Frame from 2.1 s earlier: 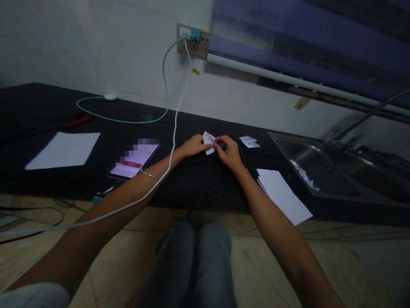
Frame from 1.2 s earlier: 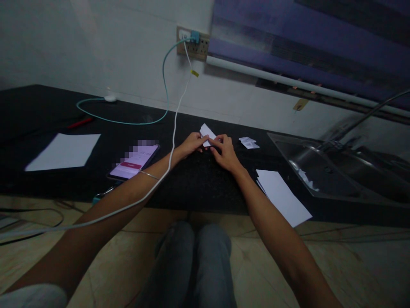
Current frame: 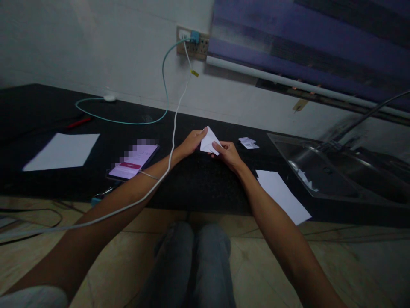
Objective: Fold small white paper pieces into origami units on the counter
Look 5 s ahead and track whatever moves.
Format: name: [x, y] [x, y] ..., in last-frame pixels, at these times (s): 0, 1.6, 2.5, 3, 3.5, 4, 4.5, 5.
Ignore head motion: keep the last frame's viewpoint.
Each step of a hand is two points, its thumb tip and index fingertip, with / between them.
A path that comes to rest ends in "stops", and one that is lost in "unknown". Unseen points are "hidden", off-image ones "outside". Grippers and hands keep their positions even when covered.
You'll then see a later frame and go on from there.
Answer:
folded white origami paper: [209, 142] [210, 131] [211, 135] [214, 132] [214, 133] [215, 135] [215, 134] [210, 135]
right hand: [212, 143]/[210, 151] [217, 137]/[216, 135] [227, 134]/[221, 135] [223, 135]/[221, 136] [224, 134]/[221, 138] [224, 134]/[222, 139] [223, 135]/[225, 136] [218, 137]/[220, 139]

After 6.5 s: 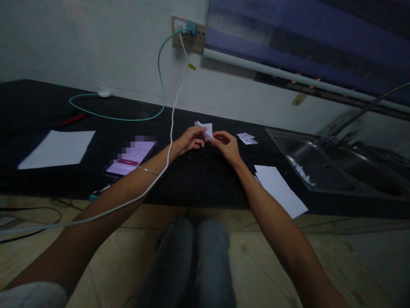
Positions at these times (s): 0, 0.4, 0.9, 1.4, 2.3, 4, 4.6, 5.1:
folded white origami paper: [206, 130] [205, 133] [207, 133] [211, 133] [203, 126] [206, 132] [203, 145] [205, 148]
left hand: [208, 129]/[208, 134] [203, 134]/[205, 133] [210, 133]/[208, 137] [214, 133]/[212, 140] [207, 128]/[203, 140] [209, 126]/[209, 130] [212, 138]/[211, 141] [213, 145]/[211, 146]
right hand: [211, 139]/[213, 136] [212, 143]/[213, 137] [210, 144]/[213, 139] [211, 143]/[217, 139] [213, 137]/[213, 137] [207, 143]/[207, 144] [215, 136]/[213, 138] [212, 140]/[212, 145]

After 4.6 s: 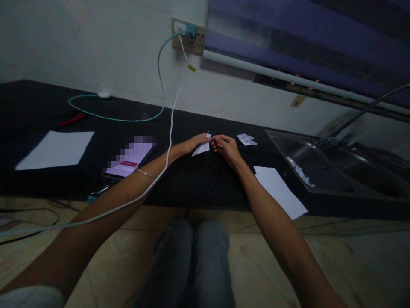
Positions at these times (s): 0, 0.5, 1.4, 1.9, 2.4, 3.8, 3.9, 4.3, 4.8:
folded white origami paper: [203, 146] [204, 149] [205, 149] [207, 149] [208, 142] [220, 141] [218, 142] [220, 140] [214, 135]
left hand: [211, 139]/[211, 142] [213, 146]/[211, 147] [211, 144]/[209, 147] [212, 137]/[209, 148] [209, 137]/[205, 145] [214, 150]/[210, 143] [214, 149]/[210, 143] [213, 144]/[208, 148] [211, 134]/[208, 144]
right hand: [214, 137]/[212, 139] [211, 141]/[212, 146] [211, 142]/[211, 145] [212, 142]/[213, 146] [218, 133]/[220, 136] [222, 135]/[222, 140] [221, 135]/[222, 141] [219, 134]/[222, 142] [216, 137]/[216, 138]

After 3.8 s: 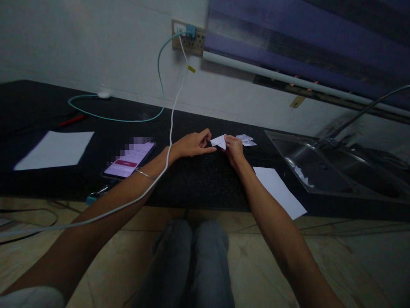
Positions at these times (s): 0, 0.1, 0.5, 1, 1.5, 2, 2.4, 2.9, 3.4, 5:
folded white origami paper: [219, 141] [217, 143] [220, 141] [214, 136] [214, 137] [213, 138] [213, 138] [210, 143] [211, 137] [212, 139]
left hand: [214, 150]/[209, 144] [214, 150]/[209, 144] [212, 145]/[208, 149] [211, 134]/[207, 144] [191, 135]/[179, 129] [185, 138]/[173, 132] [187, 136]/[174, 131] [212, 141]/[210, 148] [208, 137]/[208, 140] unknown
right hand: [221, 135]/[222, 140] [220, 136]/[222, 142] [219, 134]/[221, 142] [216, 137]/[216, 138] [215, 139]/[216, 141] [214, 139]/[215, 142] [214, 139]/[215, 143] [209, 144]/[210, 143] [214, 141]/[218, 135] [213, 139]/[214, 140]

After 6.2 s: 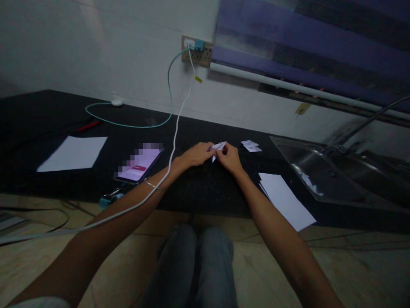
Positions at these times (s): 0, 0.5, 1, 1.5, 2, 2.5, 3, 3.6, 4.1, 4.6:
left hand: [216, 150]/[216, 153] [216, 137]/[218, 153] [217, 143]/[217, 154] [219, 147]/[214, 158] [218, 149]/[214, 158] [214, 150]/[212, 156] [212, 139]/[214, 147] [214, 144]/[216, 144] [213, 144]/[213, 147] [213, 145]/[215, 142]
right hand: [217, 150]/[216, 151] [217, 150]/[214, 152] [220, 147]/[218, 138] [216, 149]/[216, 151] [218, 146]/[218, 148] [218, 150]/[218, 136] [218, 148]/[216, 144] [222, 143]/[220, 143] [221, 144]/[220, 142] [220, 146]/[220, 144]

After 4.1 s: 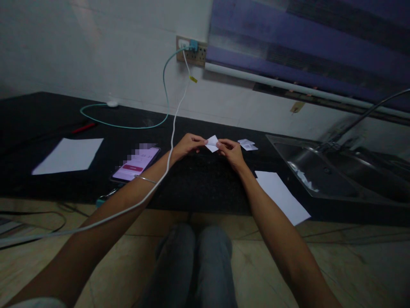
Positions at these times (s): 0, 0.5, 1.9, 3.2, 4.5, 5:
left hand: [209, 143]/[210, 146] [210, 145]/[211, 142] [210, 143]/[206, 150] [215, 147]/[214, 155] [215, 148]/[209, 158] [210, 140]/[211, 142]

